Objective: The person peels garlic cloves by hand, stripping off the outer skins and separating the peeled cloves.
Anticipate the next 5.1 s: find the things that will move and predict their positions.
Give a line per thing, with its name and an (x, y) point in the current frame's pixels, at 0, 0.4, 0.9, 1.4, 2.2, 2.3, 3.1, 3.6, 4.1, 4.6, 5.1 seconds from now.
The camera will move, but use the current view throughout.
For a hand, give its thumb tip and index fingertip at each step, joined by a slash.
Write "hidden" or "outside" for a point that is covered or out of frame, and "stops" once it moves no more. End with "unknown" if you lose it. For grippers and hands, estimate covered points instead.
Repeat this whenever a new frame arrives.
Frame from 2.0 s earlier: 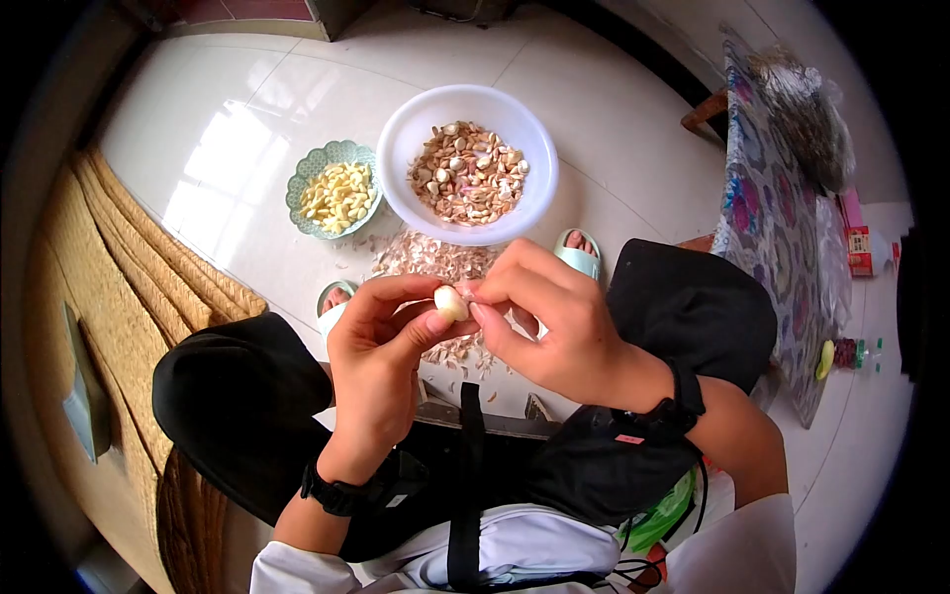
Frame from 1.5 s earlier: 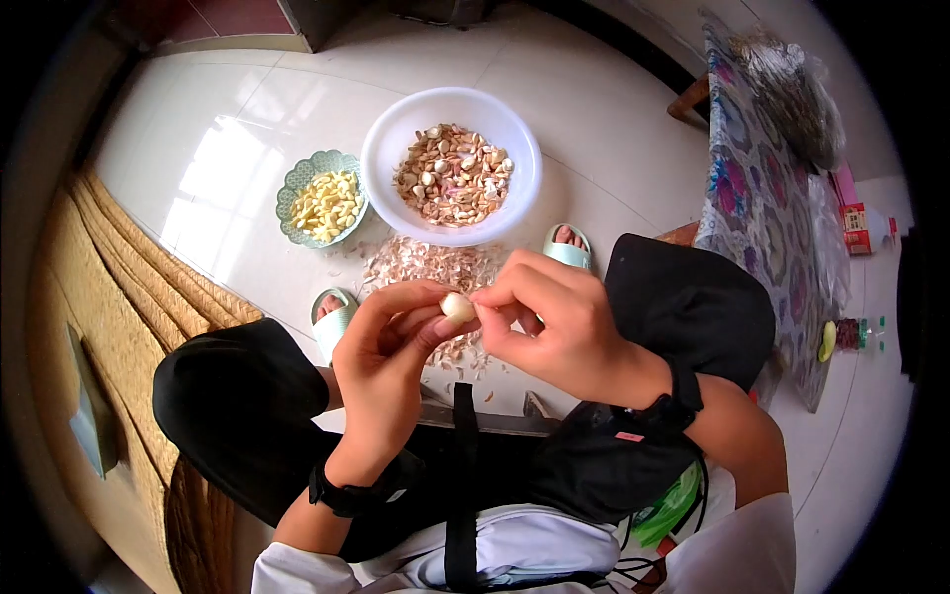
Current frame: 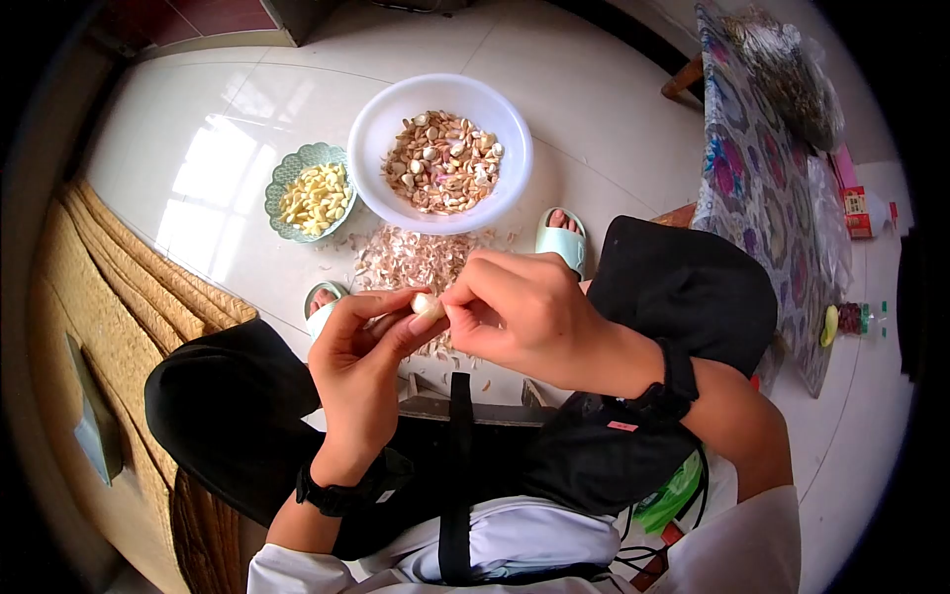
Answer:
plump garlic clove: (426, 306) (413, 301) (427, 317) (433, 323) (426, 315) (428, 316) (426, 321) (422, 314) (424, 315) (427, 326) (420, 324)
left hand: (417, 321)/(407, 294) (405, 311)/(391, 274) (417, 332)/(411, 300) (434, 341)/(418, 300) (423, 339)/(414, 296) (428, 339)/(414, 294) (412, 327)/(425, 294) (405, 318)/(423, 288) (406, 320)/(418, 295) (411, 327)/(425, 305) (406, 325)/(418, 287)
right hand: (461, 304)/(464, 296) (447, 308)/(440, 293) (456, 317)/(443, 305) (450, 321)/(447, 321) (443, 315)/(444, 308) (444, 319)/(444, 304) (452, 316)/(466, 311) (451, 315)/(449, 299) (447, 319)/(451, 312) (455, 323)/(442, 305) (451, 318)/(441, 303)

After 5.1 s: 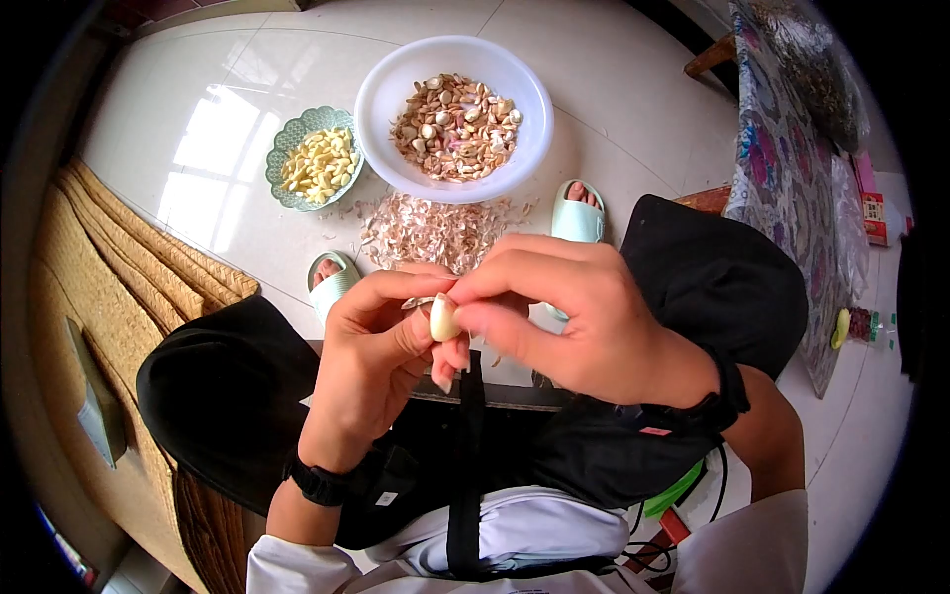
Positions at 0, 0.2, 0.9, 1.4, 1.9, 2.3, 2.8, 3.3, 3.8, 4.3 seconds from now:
plump garlic clove: (444, 318) (442, 315) (441, 286) (442, 299) (449, 302) (449, 298) (443, 290) (451, 306) (448, 306) (441, 298)
left hand: (427, 318)/(441, 272) (423, 314)/(441, 267) (414, 283)/(441, 250) (414, 288)/(426, 287) (414, 285)/(421, 298) unknown
right hand: (482, 312)/(470, 294) (480, 314)/(472, 294) (486, 276)/(473, 249) (473, 310)/(466, 285) (469, 311)/(472, 286) (478, 305)/(481, 287) (471, 302)/(465, 272) (482, 296)/(481, 286) (481, 295)/(473, 283) (477, 297)/(476, 279)

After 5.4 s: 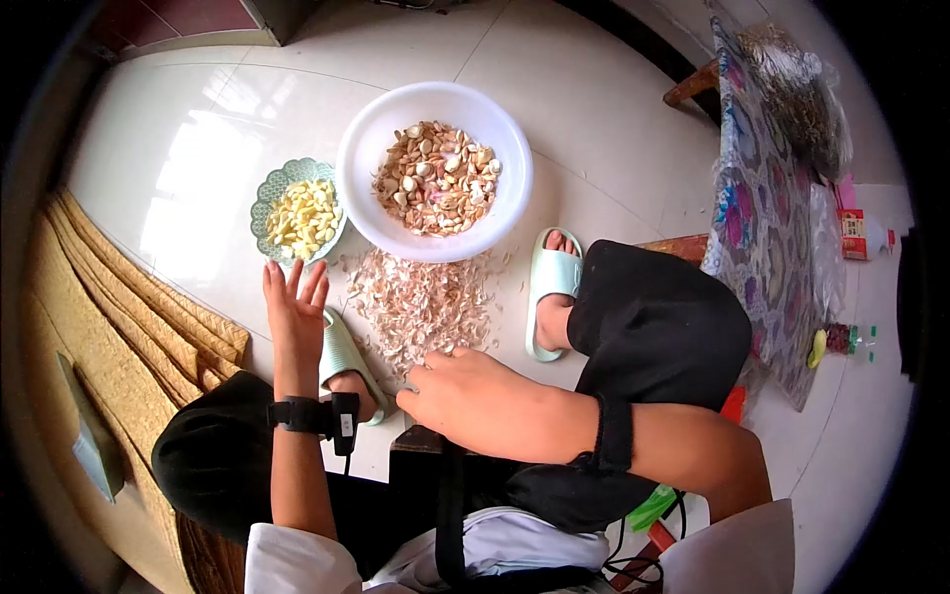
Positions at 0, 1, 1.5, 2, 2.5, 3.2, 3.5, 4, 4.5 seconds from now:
slender garlic clove: hidden hidden hidden hidden hidden (460, 132) (480, 313) (515, 360) (497, 323)
left hand: (278, 265)/(279, 258) (447, 355)/(446, 350) (449, 362)/(463, 351) (487, 408)/(498, 380) (508, 375)/(510, 346) (435, 302)/(433, 257) (485, 354)/(486, 282) (466, 362)/(503, 338) (446, 332)/(488, 307)
right hand: (439, 416)/(431, 405) (447, 376)/(446, 370) (450, 240)/(452, 233) (480, 191)/(477, 188) (461, 188)/(460, 181) (469, 127)/(466, 129) (507, 327)/(474, 329) (568, 383)/(551, 343) (517, 328)/(499, 325)

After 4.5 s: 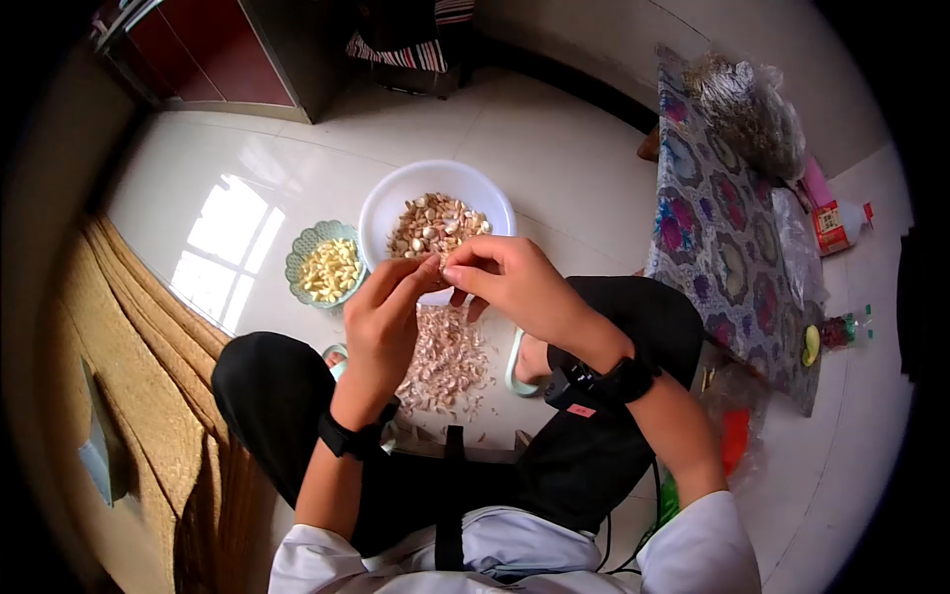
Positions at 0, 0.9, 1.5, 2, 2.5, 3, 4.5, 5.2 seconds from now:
slender garlic clove: (444, 272) (448, 273) (374, 234) (416, 254) (442, 260) (447, 271) (422, 263) (440, 270)
left hand: (417, 284)/(435, 257) (427, 280)/(437, 262) (358, 229)/(378, 213) (406, 251)/(418, 236) (438, 265)/(447, 238) (444, 269)/(455, 245) (437, 271)/(416, 257) (439, 280)/(435, 266)
right hand: (452, 269)/(447, 277) (455, 281)/(457, 287) (461, 291)/(464, 290) (453, 269)/(454, 261) (456, 255)/(455, 250) (460, 265)/(464, 266) (456, 254)/(456, 242) (454, 271)/(459, 271)

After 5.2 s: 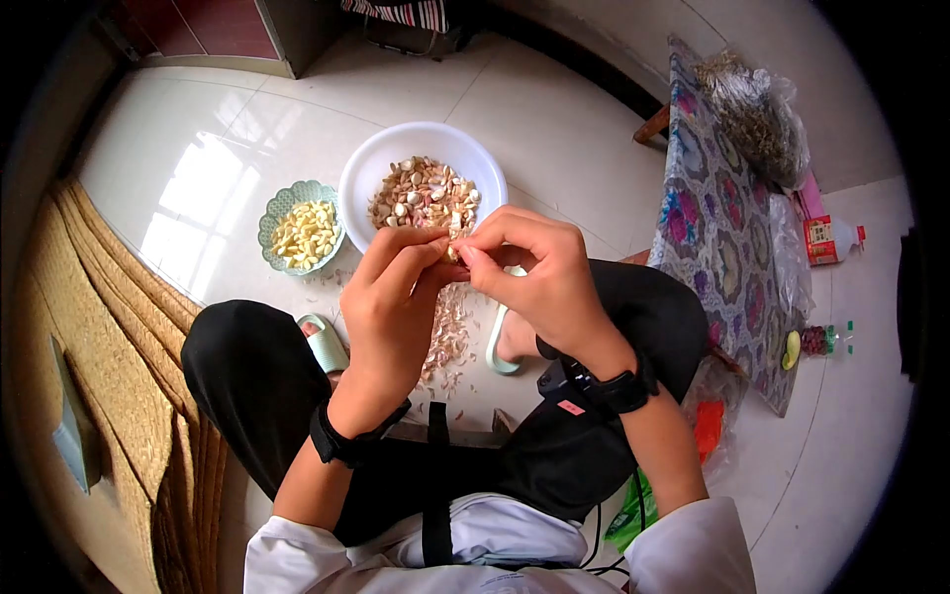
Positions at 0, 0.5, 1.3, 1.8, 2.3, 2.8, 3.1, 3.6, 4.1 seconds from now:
slender garlic clove: (453, 249) (452, 251) (400, 238) (398, 240) (433, 257) (441, 276) (436, 270) stops
left hand: (448, 260)/(447, 245) (454, 266)/(444, 242) (407, 244)/(407, 216) (391, 259)/(395, 224) (410, 266)/(422, 238) (415, 286)/(432, 255) (412, 276)/(426, 244) (416, 275)/(428, 246) (408, 269)/(424, 248)
right hand: (470, 252)/(475, 252) (468, 250)/(470, 241) (474, 259)/(474, 248) (452, 298)/(444, 290) (448, 264)/(444, 261) (451, 271)/(448, 276) (444, 262)/(440, 270) (447, 262)/(440, 270) (450, 269)/(438, 267)

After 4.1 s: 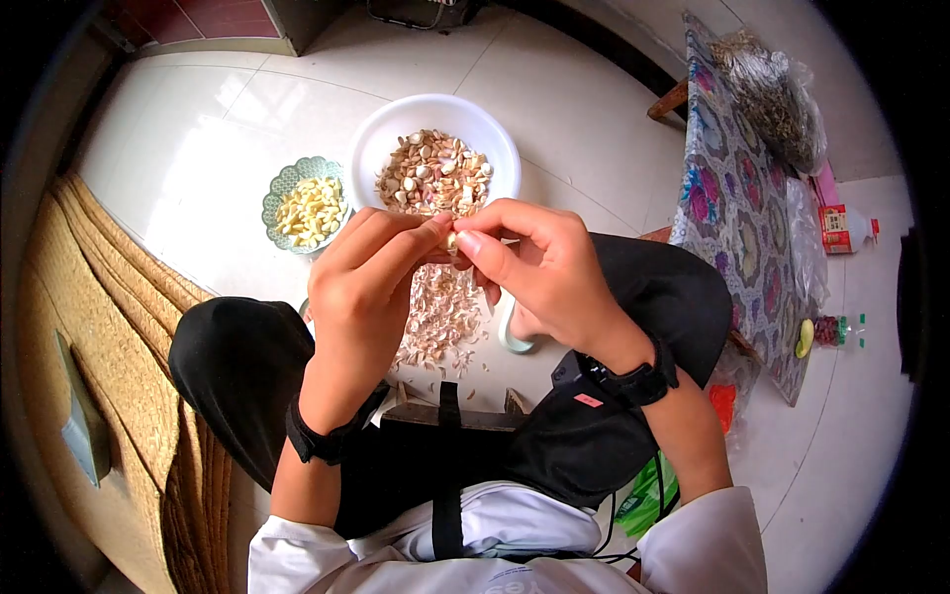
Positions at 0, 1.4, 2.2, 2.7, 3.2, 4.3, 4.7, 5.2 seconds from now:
slender garlic clove: (453, 242) (402, 222) (455, 264) (449, 275) (444, 276) (455, 288) (458, 285) (437, 292)
left hand: (420, 242)/(439, 219) (371, 212)/(391, 204) (433, 252)/(437, 253) (429, 261)/(421, 266) (423, 248)/(404, 283) (435, 277)/(439, 270) (449, 290)/(442, 269) (413, 278)/(423, 268)
right hand: (468, 241)/(455, 239) (445, 345)/(439, 336) (469, 277)/(453, 259) (482, 280)/(463, 292) (449, 286)/(439, 269) (480, 301)/(466, 305) (501, 302)/(487, 297) (480, 326)/(500, 325)

